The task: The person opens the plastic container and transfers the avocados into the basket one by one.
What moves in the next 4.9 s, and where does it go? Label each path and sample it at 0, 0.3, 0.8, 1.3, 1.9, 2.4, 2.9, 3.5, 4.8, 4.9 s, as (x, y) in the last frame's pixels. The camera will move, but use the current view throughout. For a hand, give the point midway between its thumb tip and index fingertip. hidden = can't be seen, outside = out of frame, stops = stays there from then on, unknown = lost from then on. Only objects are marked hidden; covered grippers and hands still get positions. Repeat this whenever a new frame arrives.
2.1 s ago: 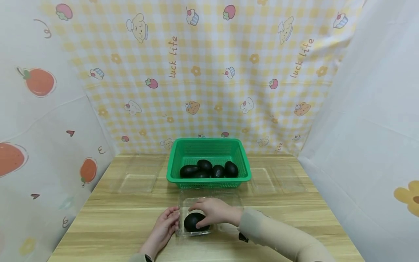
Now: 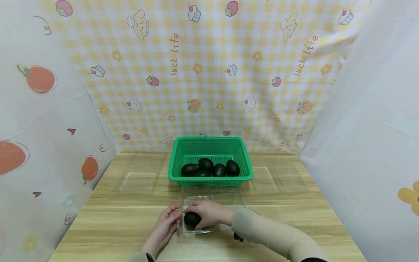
dark avocado: (194, 220) (195, 219) (195, 214) (197, 208) (198, 202) (202, 196) (206, 189) (213, 174) (215, 156) (216, 155)
right hand: (186, 222) (187, 222) (188, 218) (190, 211) (191, 205) (195, 199) (199, 192) (205, 176) (208, 157) (209, 156)

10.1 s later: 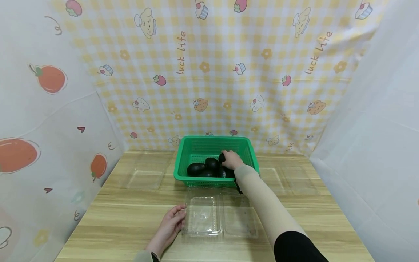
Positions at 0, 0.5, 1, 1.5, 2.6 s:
right hand: (219, 157) (219, 157) (219, 158) (221, 157) (233, 149)

